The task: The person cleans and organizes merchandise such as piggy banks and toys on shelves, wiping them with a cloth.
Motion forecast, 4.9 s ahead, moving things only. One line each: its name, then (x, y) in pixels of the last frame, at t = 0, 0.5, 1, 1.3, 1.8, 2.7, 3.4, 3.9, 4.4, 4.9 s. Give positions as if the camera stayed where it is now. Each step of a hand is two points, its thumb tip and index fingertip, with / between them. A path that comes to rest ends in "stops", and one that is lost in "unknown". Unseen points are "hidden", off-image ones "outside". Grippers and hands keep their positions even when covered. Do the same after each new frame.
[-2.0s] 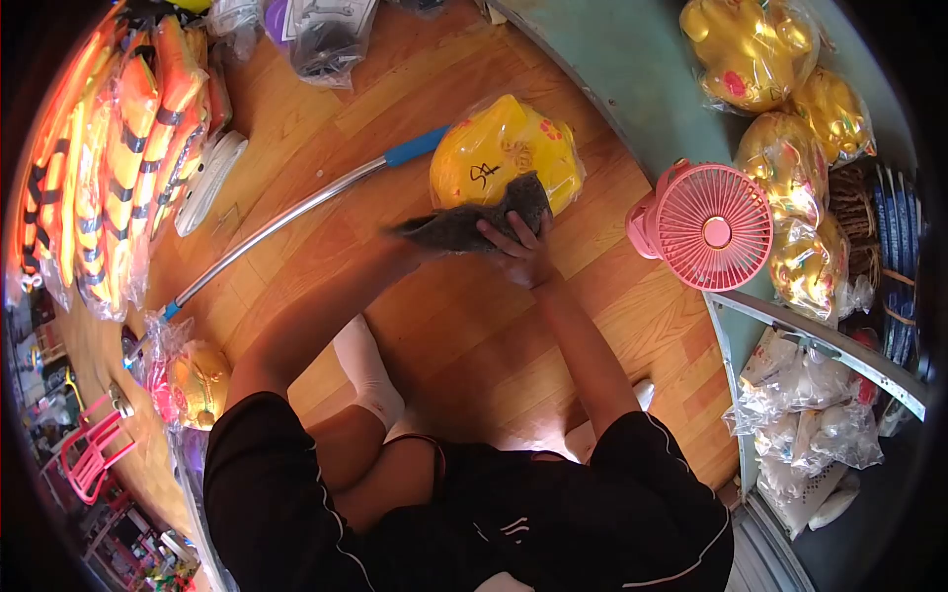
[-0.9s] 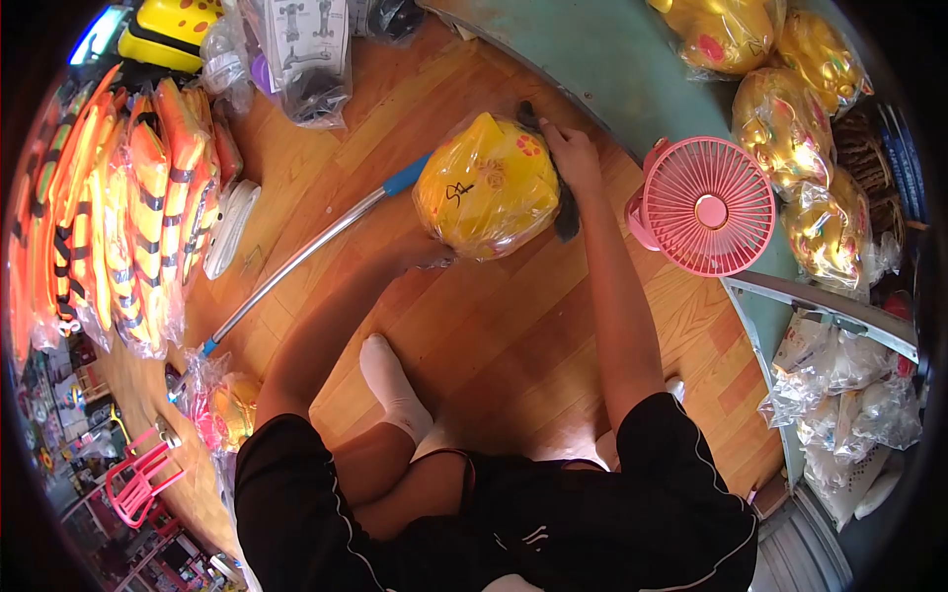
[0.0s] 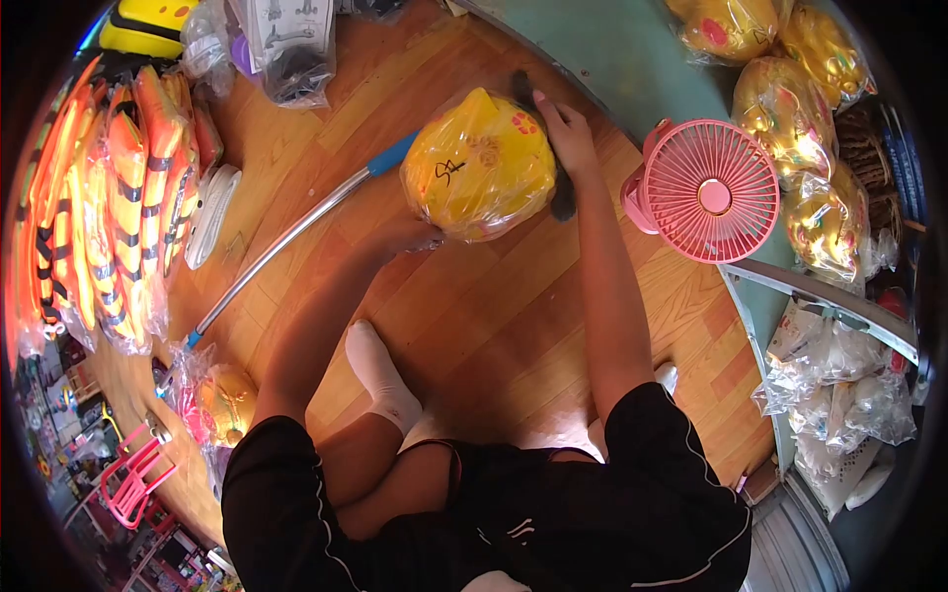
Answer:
yellow piggy bank in plastic wrap: (478, 167) (483, 167) (474, 162) (473, 162) (446, 195) (448, 236) (447, 243) (418, 208) (411, 210) (401, 219)
dark gray cloth: (550, 151) (558, 180) (528, 206) (524, 218) (498, 154) (443, 146) (510, 205) (497, 234) (491, 233) (438, 186)
left hand: (444, 235)/(440, 238) (446, 231)/(442, 232) (474, 240)/(476, 232) (479, 243)/(484, 227) (401, 245)/(410, 233) (400, 165)/(420, 152) (402, 186)/(412, 176) (386, 275)/(392, 273) (439, 288)/(444, 287) (448, 288)/(450, 285)
right hand: (537, 98)/(536, 108) (584, 153)/(559, 140) (544, 194)/(535, 180) (547, 196)/(529, 182) (496, 148)/(495, 125) (471, 155)/(464, 142) (516, 203)/(495, 209) (503, 232)/(485, 222) (458, 272)/(448, 250) (452, 244)/(438, 218)

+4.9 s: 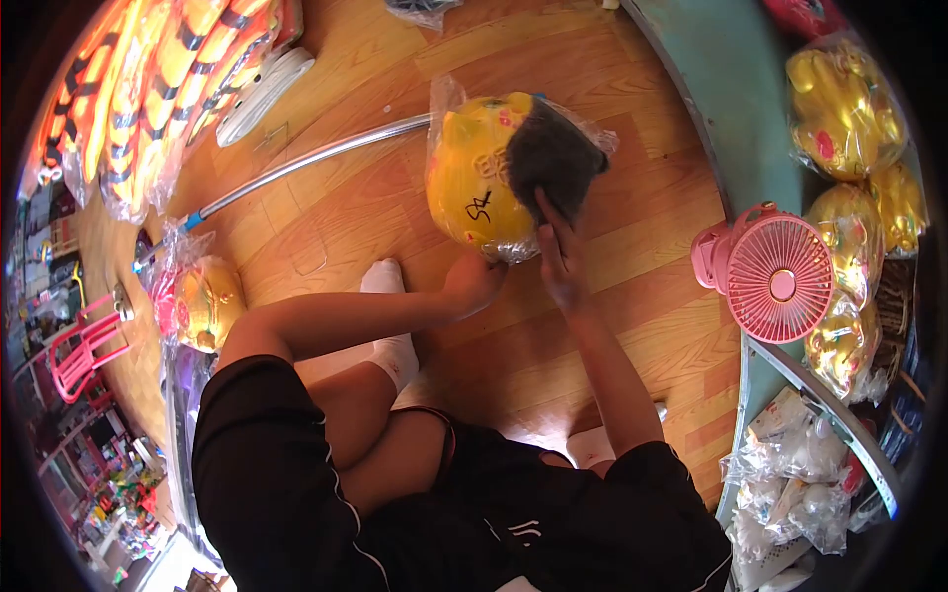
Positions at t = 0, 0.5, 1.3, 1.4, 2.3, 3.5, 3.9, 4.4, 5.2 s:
yellow piggy bank in plastic wrap: (489, 175) (500, 174) (498, 142) (492, 146) (115, 340) (203, 261) (212, 225) stops
dark gray cloth: (552, 160) (577, 198) (535, 254) (535, 264) (430, 212) (450, 212) (433, 203) (492, 188) (491, 256)
left hand: (503, 261)/(503, 258) (504, 260)/(503, 256) (517, 219)/(525, 225) (505, 219)/(514, 227) (213, 302)/(223, 298) (254, 271)/(262, 281) (257, 247)/(271, 253) (280, 219)/(300, 228) (685, 215)/(664, 214)
right hand: (545, 223)/(537, 191) (607, 175)/(582, 149) (578, 188)/(545, 168) (565, 207)/(531, 192) (384, 192)/(368, 201) (418, 181)/(399, 188) (434, 173)/(422, 173) (503, 172)/(494, 165) (578, 387)/(570, 356)

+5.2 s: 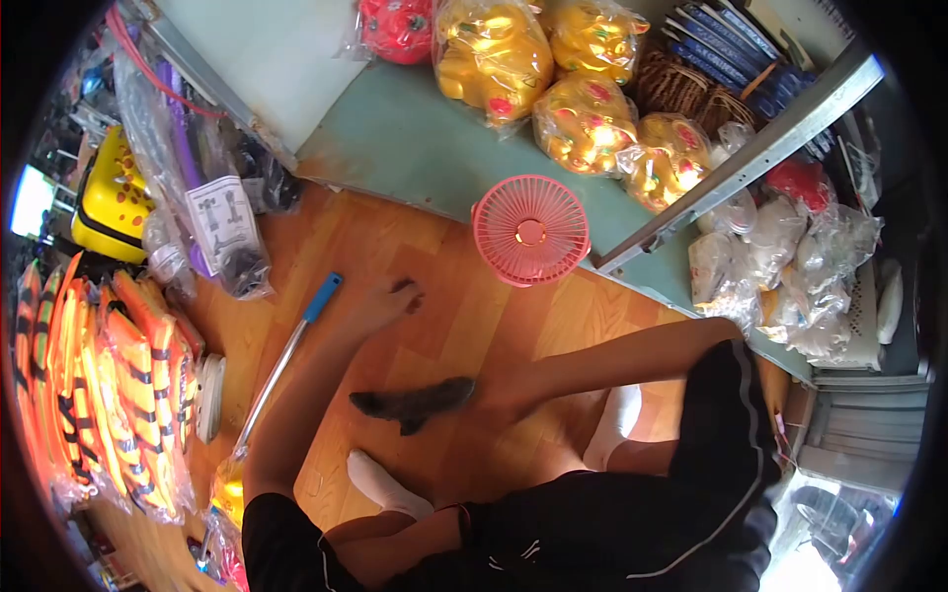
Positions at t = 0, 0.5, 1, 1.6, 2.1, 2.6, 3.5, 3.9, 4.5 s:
gold piggy bank in plastic wrap: (668, 161) (668, 161) (675, 168) (683, 203) (697, 252) (683, 297) (444, 406) (362, 327) (374, 310)
left hand: (421, 284)/(421, 293) (535, 313)/(511, 322) (607, 347)/(591, 357) (686, 260)/(662, 254) (634, 270)/(630, 284) (642, 288)/(662, 306) (405, 434)/(435, 410) (350, 385)/(355, 357) (321, 334)/(338, 322)
right hand: (505, 426)/(487, 414) (707, 204)/(725, 188) (694, 195)/(709, 171) (717, 234)/(723, 214) (735, 286)/(740, 263) (729, 339)/(739, 310) (493, 403)/(481, 370) (386, 344)/(371, 322) (405, 352)/(389, 331)

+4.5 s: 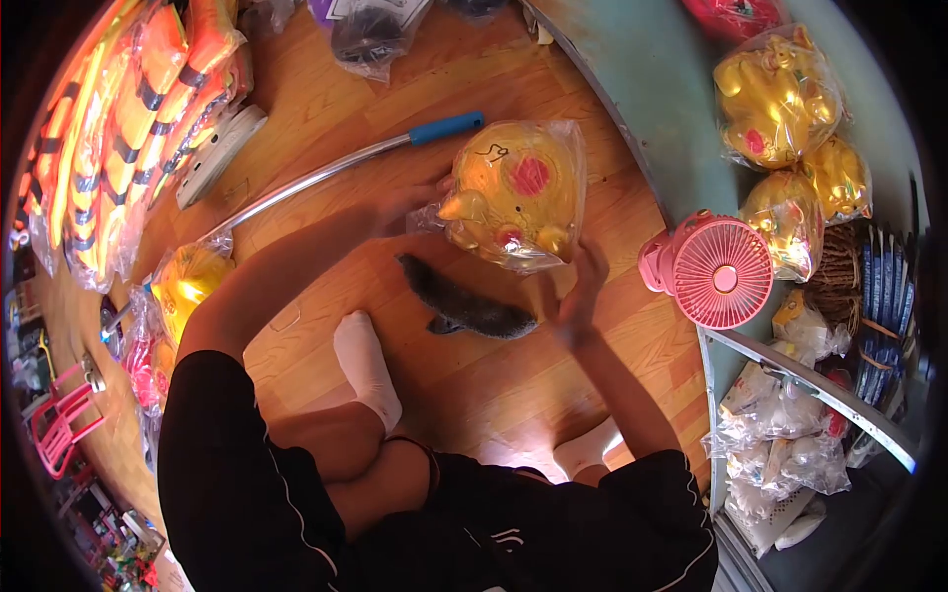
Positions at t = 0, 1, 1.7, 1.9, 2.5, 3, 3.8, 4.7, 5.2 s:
dark gray cloth: (464, 305) (518, 140) (600, 200) (604, 202) (575, 208) (590, 193) (572, 247) (580, 233) (597, 227)
gold piggy bank in plastic wrap: (512, 194) (516, 216) (530, 200) (544, 200) (562, 198) (566, 196) (541, 193) (543, 210) (532, 211)
left hand: (451, 181)/(466, 175) (477, 134)/(461, 115) (529, 199)/(493, 131) (558, 228)/(555, 157) (558, 257)/(569, 166) (560, 257)/(570, 168) (565, 176)/(523, 127) (541, 232)/(547, 148) (539, 213)/(508, 144)
right hand: (535, 275)/(549, 247) (515, 181)/(517, 144) (609, 212)/(597, 202) (612, 190)/(612, 171) (572, 215)/(554, 199) (596, 194)/(594, 170) (519, 270)/(556, 242) (569, 233)/(578, 209) (570, 267)/(582, 230)

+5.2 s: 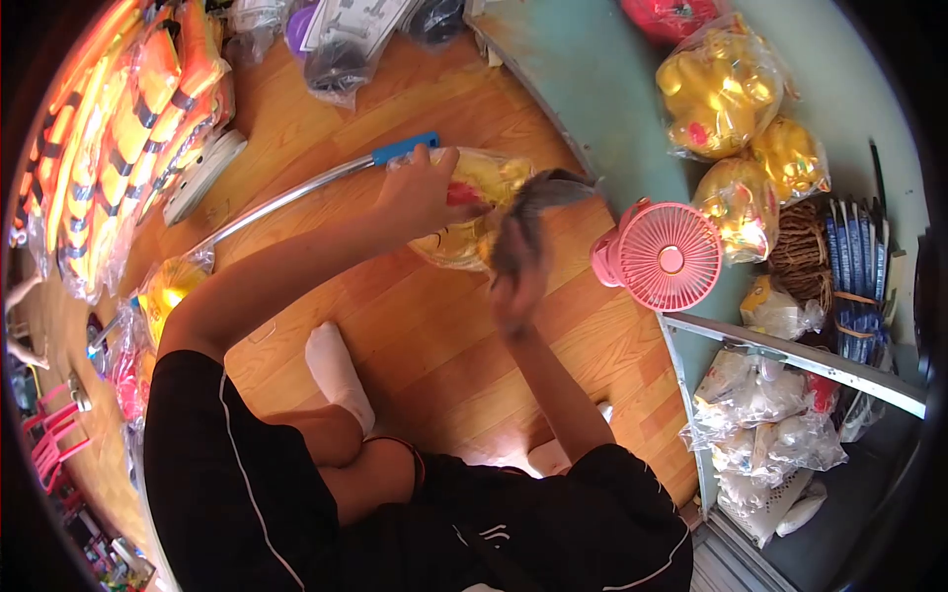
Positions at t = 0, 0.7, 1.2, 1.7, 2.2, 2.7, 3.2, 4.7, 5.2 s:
dark gray cloth: (530, 216) (483, 320) (430, 301) (312, 177) (314, 181) (445, 176) hidden hidden hidden
gold piggy bank in plastic wrap: (471, 207) (462, 209) (418, 214) (277, 124) (286, 131) (276, 130) stops
left hand: (480, 211)/(452, 153) (472, 146)/(462, 154) (388, 139)/(400, 145) (238, 93)/(253, 101) (250, 101)/(250, 109) (275, 146)/(230, 139) unknown
right hand: (512, 257)/(518, 221) (519, 281)/(494, 277) (479, 217)/(449, 214) (323, 111)/(313, 121) (323, 113)/(316, 126) (450, 113)/(453, 126) unknown

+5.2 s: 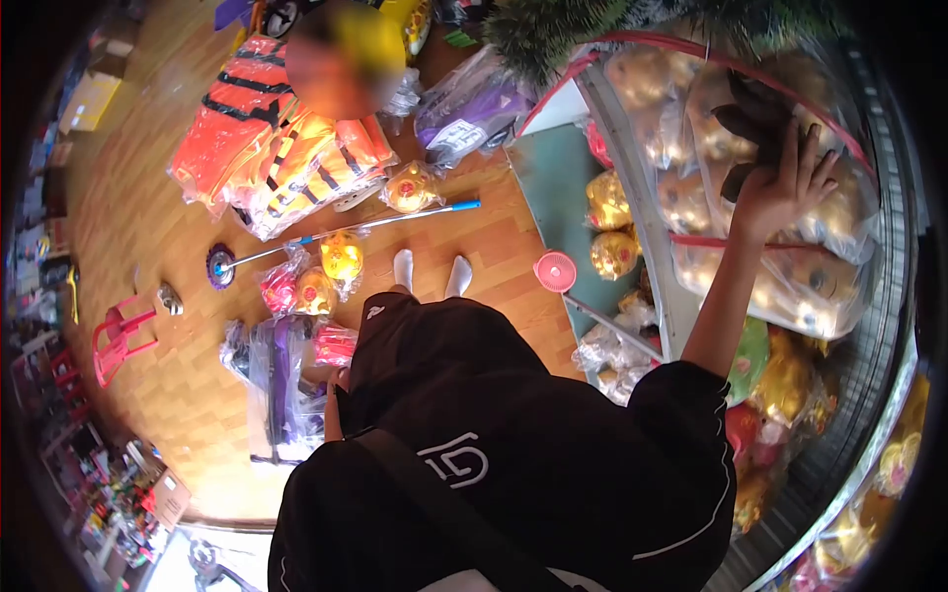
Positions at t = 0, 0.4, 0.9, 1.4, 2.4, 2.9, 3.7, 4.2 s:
dark gray cloth: (758, 130) (569, 283) (437, 462) (437, 460) (463, 466) (566, 460) (565, 408) (575, 363)
left hand: (341, 360)/(339, 361) (305, 309)/(306, 310) (371, 222)/(372, 225) (441, 260)/(435, 256) (602, 443)/(601, 434) (567, 377)/(564, 370) (610, 338)/(598, 323) (600, 337)/(587, 329)
right hand: (764, 157)/(773, 116) (561, 308)/(564, 297) (447, 464)/(448, 459) (447, 463)/(448, 461) (470, 481)/(463, 476) (579, 464)/(573, 456) (582, 407)/(577, 402) (600, 357)/(595, 355)

